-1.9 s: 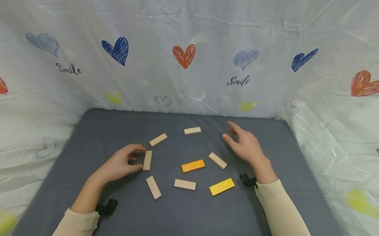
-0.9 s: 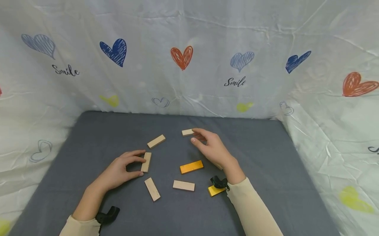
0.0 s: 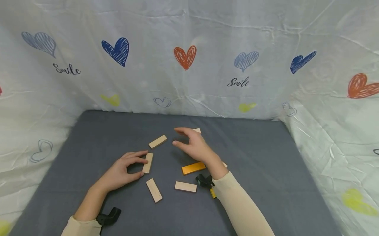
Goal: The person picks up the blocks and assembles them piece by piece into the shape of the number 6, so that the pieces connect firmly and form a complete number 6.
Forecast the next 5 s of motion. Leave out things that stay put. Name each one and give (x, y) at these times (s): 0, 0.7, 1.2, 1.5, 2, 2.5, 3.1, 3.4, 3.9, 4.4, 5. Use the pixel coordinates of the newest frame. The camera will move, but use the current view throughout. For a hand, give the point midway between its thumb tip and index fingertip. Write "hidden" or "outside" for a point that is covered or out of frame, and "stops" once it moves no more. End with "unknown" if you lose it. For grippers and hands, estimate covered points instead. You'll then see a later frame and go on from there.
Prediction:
right hand: (172, 136) (163, 138) (161, 136) (160, 137) (161, 138) (163, 139) (165, 142) stops

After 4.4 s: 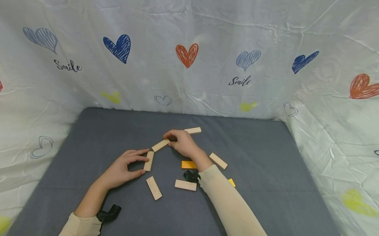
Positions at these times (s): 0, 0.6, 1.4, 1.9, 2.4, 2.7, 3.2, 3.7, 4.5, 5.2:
plain wooden block: (193, 130) (193, 130) (193, 130) (193, 131) (192, 131) (193, 131) (192, 131) (192, 131) (189, 132) (183, 135)
right hand: (164, 141) (164, 141) (183, 129) (192, 127) (195, 128) (196, 129) (195, 130) (195, 130) (193, 131) (186, 133)

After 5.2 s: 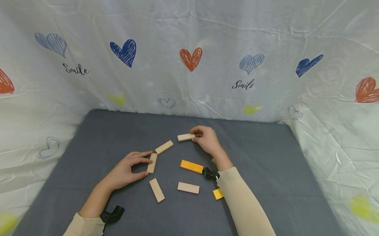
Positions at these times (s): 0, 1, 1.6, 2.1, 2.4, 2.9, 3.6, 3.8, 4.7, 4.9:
right hand: (190, 135) (185, 138) (185, 139) (185, 138) (186, 137) (189, 139) (189, 149) (187, 154) (189, 164) (188, 166)

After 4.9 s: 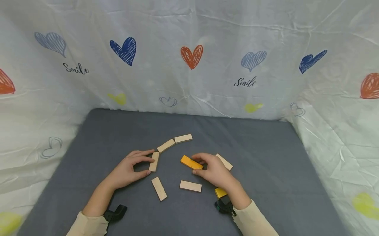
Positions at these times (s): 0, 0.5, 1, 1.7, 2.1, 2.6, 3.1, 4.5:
orange block: (192, 163) (192, 163) (192, 163) (189, 164) (185, 164) (180, 164) (175, 164) (169, 167)
right hand: (190, 165) (190, 166) (190, 166) (189, 165) (184, 165) (179, 164) (174, 164) (168, 166)

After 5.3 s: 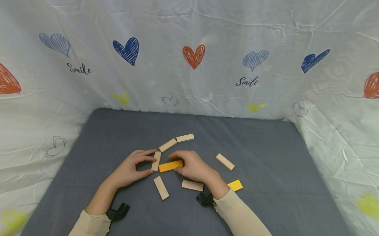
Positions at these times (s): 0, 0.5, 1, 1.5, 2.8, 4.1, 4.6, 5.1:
plain wooden block: (225, 162) (225, 162) (225, 162) hidden (224, 161) (225, 161) (223, 161) (217, 161)
right hand: (170, 163) (176, 158) (188, 157) (197, 155) (219, 158) (222, 160) (220, 161) (214, 160)

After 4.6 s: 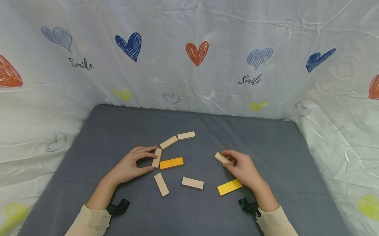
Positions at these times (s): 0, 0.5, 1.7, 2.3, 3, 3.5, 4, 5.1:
plain wooden block: (224, 160) (218, 159) (200, 159) (194, 163) stops
right hand: (221, 159) (215, 158) (197, 158) (190, 161) (189, 163) (188, 163) (189, 163) (205, 167)

